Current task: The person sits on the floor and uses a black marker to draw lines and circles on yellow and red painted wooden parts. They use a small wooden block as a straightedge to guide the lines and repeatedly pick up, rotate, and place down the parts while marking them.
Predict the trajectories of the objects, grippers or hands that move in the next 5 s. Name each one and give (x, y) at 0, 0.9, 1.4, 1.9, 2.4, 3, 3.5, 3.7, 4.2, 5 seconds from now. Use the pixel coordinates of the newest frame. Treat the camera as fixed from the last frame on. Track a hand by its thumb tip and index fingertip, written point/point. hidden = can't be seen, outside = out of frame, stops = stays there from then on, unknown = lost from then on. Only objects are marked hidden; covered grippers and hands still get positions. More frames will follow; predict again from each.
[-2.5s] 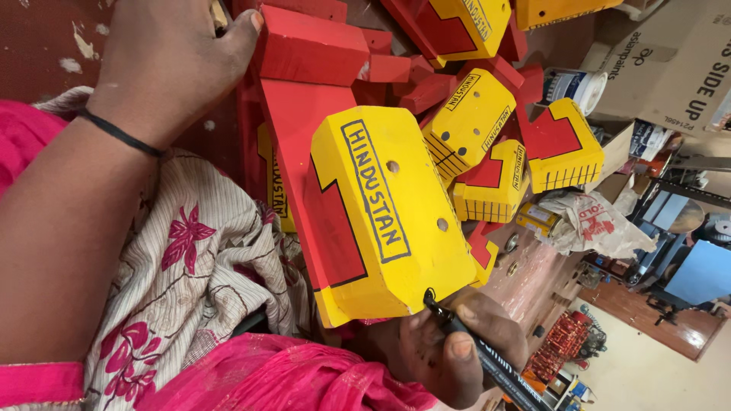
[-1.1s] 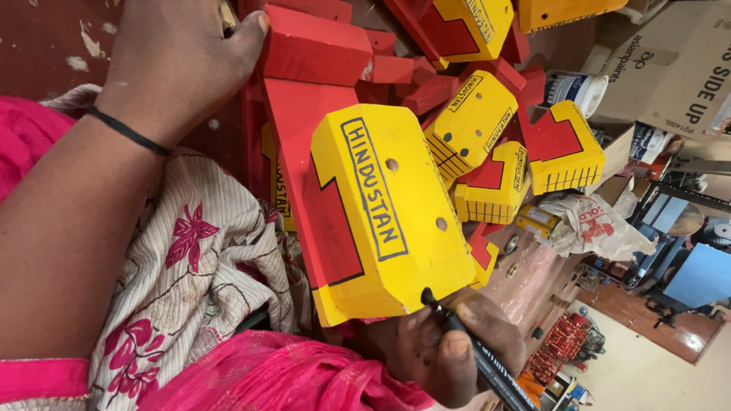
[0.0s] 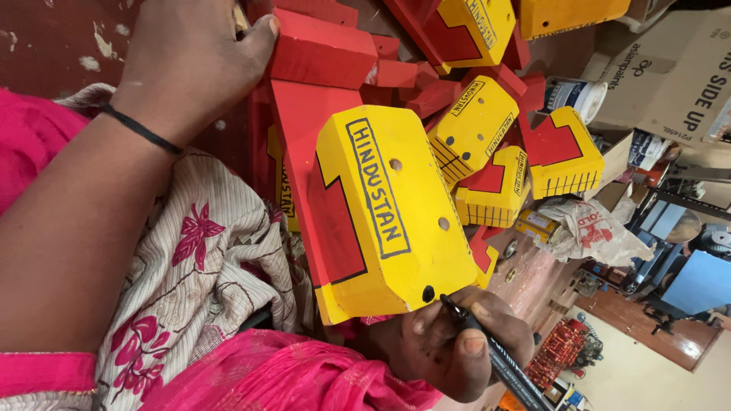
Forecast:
black marker: (500, 358) (480, 360) (531, 369) (578, 351) (591, 349) (587, 347) (591, 348) (593, 347) (595, 348) (587, 352)
left hand: (277, 20)/(243, 28) (276, 23)/(242, 32) (279, 20)/(250, 16) (273, 20)/(252, 4) (279, 17)/(245, 15) (282, 10)/(247, 19) (279, 16)/(247, 21) (282, 19)/(248, 29) (282, 18)/(247, 27) (280, 24)/(247, 37)
right hand: (468, 327)/(489, 338) (441, 315)/(462, 346) (504, 336)/(517, 314) (512, 317)/(523, 290) (513, 308)/(514, 305) (506, 303)/(507, 307) (501, 296)/(514, 302) (507, 299)/(516, 297) (513, 305)/(514, 307) (498, 300)/(521, 316)

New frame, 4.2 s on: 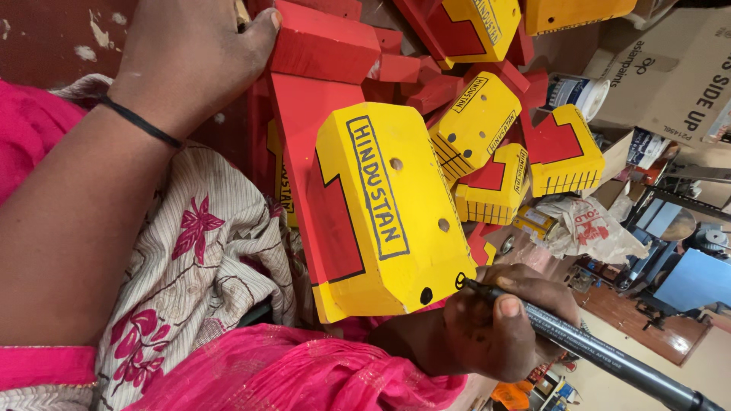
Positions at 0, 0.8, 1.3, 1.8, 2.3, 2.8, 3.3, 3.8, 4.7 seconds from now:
black marker: (587, 345) (580, 348) (582, 346) (580, 342) (577, 345) (576, 348) (583, 346) (512, 365) (509, 363)
left hand: (283, 9)/(248, 18) (281, 16)/(247, 28) (281, 13)/(247, 23) (276, 14)/(249, 19) (279, 15)/(249, 27) (279, 17)/(249, 29) (281, 16)/(251, 30) (279, 15)/(249, 24) (273, 18)/(246, 49)
right hand: (508, 302)/(509, 304) (493, 297)/(516, 313) (487, 292)/(514, 311) (499, 298)/(512, 307) (498, 300)/(511, 314) (494, 300)/(509, 313) (489, 292)/(512, 309) (481, 345)/(498, 337) (454, 323)/(476, 344)

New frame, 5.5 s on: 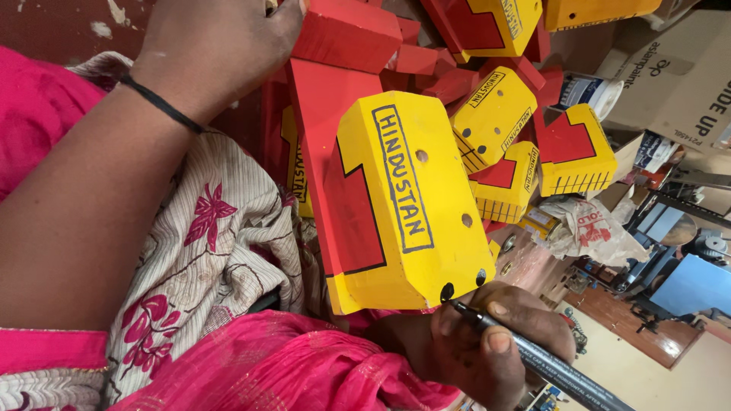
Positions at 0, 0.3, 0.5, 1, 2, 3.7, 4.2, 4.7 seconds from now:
black marker: (541, 361) (532, 362) (528, 362) (540, 354) (539, 355) (524, 350) (562, 327) (436, 319)
yellow and red wooden toy truck: (384, 167) (383, 166) (381, 166) (386, 166) (386, 167) (386, 165) (379, 163) (358, 160)
small wooden straightedge block: (272, 5) (271, 6) (271, 9) (270, 9) (272, 8) (272, 7) (269, 2) (264, 58)
left hand: outside/(276, 20) (290, 2)/(271, 26) outside/(278, 16) (299, 3)/(274, 18) (293, 5)/(276, 12) (298, 7)/(275, 14) (299, 3)/(270, 30) (309, 43)/(304, 29)
right hand: (475, 310)/(504, 339) (462, 300)/(495, 344) (469, 306)/(498, 345) (483, 312)/(505, 340) (502, 331)/(512, 309) (475, 309)/(494, 330) (569, 342)/(540, 320) (453, 271)/(454, 252)

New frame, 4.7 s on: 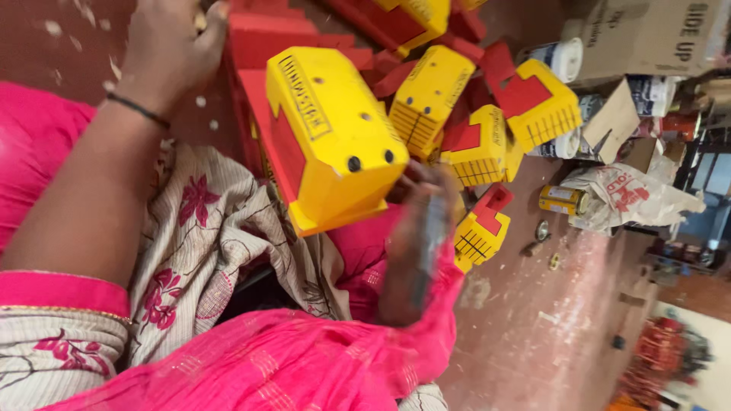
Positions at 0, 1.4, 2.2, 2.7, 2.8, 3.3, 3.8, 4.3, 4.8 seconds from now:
black marker: (429, 245) outside (338, 339) (331, 269) (333, 269) (348, 269) (351, 271) (350, 272) (444, 238)
yellow and red wooden toy truck: (320, 120) (307, 130) (307, 130) (318, 125) stops
small wooden straightedge block: (201, 21) (273, 407) (316, 288) (348, 196) (348, 193) (357, 197) (357, 196) (354, 196) (356, 202)
left hand: outside outside/(248, 350) (328, 300)/(308, 225) (365, 198)/(355, 146) (367, 196)/(357, 141) (367, 197)/(373, 151) (360, 186)/(373, 155) (356, 184)/(370, 156) (356, 184)/(371, 160)
right hand: (428, 191)/(429, 180) (285, 390)/(316, 402) (333, 299)/(358, 303) (325, 228)/(351, 230) (325, 228)/(353, 231) (333, 226)/(369, 234) (333, 231)/(371, 235) (331, 234)/(368, 237) (429, 214)/(421, 197)

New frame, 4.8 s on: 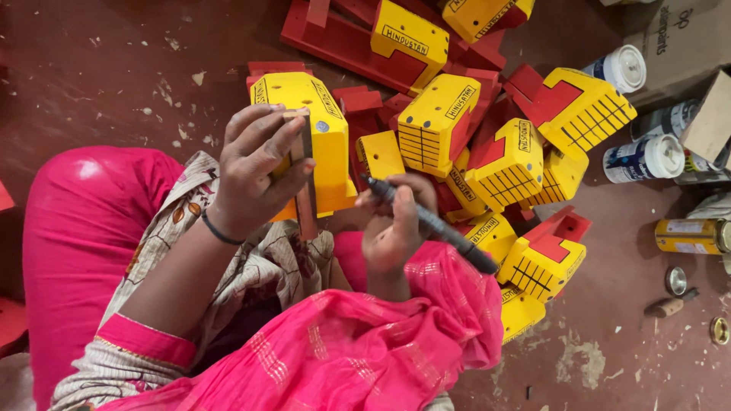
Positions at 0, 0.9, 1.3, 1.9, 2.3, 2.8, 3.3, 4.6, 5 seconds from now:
black marker: (432, 224) (395, 184) (393, 186) (398, 215) (401, 228) (403, 230) (414, 216) (433, 192) (435, 191)
yellow and red wooden toy truck: (302, 132) (302, 121) (302, 121) (303, 123) (305, 123) (306, 123) (305, 124) (306, 126) (290, 164)
small wooden straightedge block: (303, 174) (307, 168) (307, 169) (309, 171) (310, 171) (311, 171) (312, 172) (311, 172) (178, 212)
left hand: (308, 159)/(301, 120) (314, 157)/(307, 117) (316, 158)/(308, 118) (316, 159)/(310, 119) (321, 157)/(312, 118) (321, 158)/(311, 119) (324, 157)/(313, 120) (321, 159)/(310, 122) (161, 183)/(119, 156)
right hand: (404, 194)/(396, 178) (355, 162)/(356, 144) (348, 160)/(354, 144) (343, 189)/(350, 176) (344, 206)/(352, 193) (344, 213)/(352, 202) (348, 203)/(355, 191) (408, 159)/(418, 134) (414, 160)/(422, 140)

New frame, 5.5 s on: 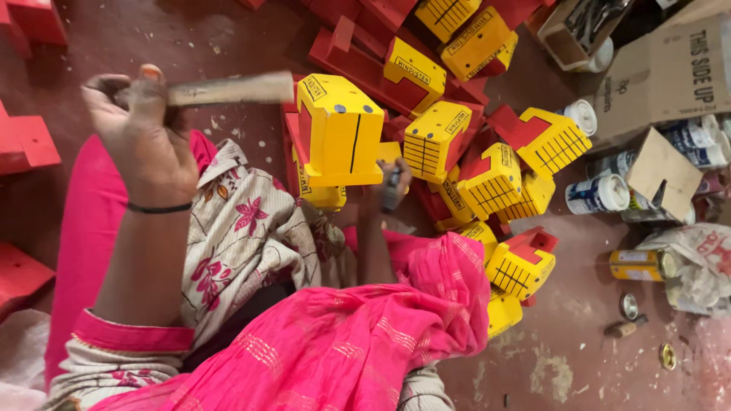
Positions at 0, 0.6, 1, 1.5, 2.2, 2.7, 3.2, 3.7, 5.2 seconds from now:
black marker: (392, 188) (313, 195) (385, 187) (408, 195) (426, 181) (427, 180) (418, 179) (422, 177) (459, 173)
yellow and red wooden toy truck: (336, 128) (319, 128) (328, 130) (337, 119) (337, 119) (337, 119) (334, 117) (334, 116) (328, 115)
small wooden straightedge block: (211, 91) (234, 78) (298, 135) (341, 146) (360, 130) (363, 129) (358, 130) (358, 129) (354, 126)
left hand: (144, 68)/(119, 74) (185, 76)/(175, 76) (254, 118)/(240, 104) (315, 134)/(293, 127) (332, 121)/(309, 94) (336, 119)/(316, 82) (332, 121)/(333, 82) (333, 124)/(332, 87) (338, 128)/(329, 85)
right hand: (378, 153)/(399, 144) (305, 172)/(321, 163) (378, 156)/(384, 154) (385, 165)/(411, 156) (406, 149)/(428, 143) (407, 148)/(428, 143) (402, 153)/(424, 145) (402, 148)/(424, 144) (450, 139)/(462, 124)

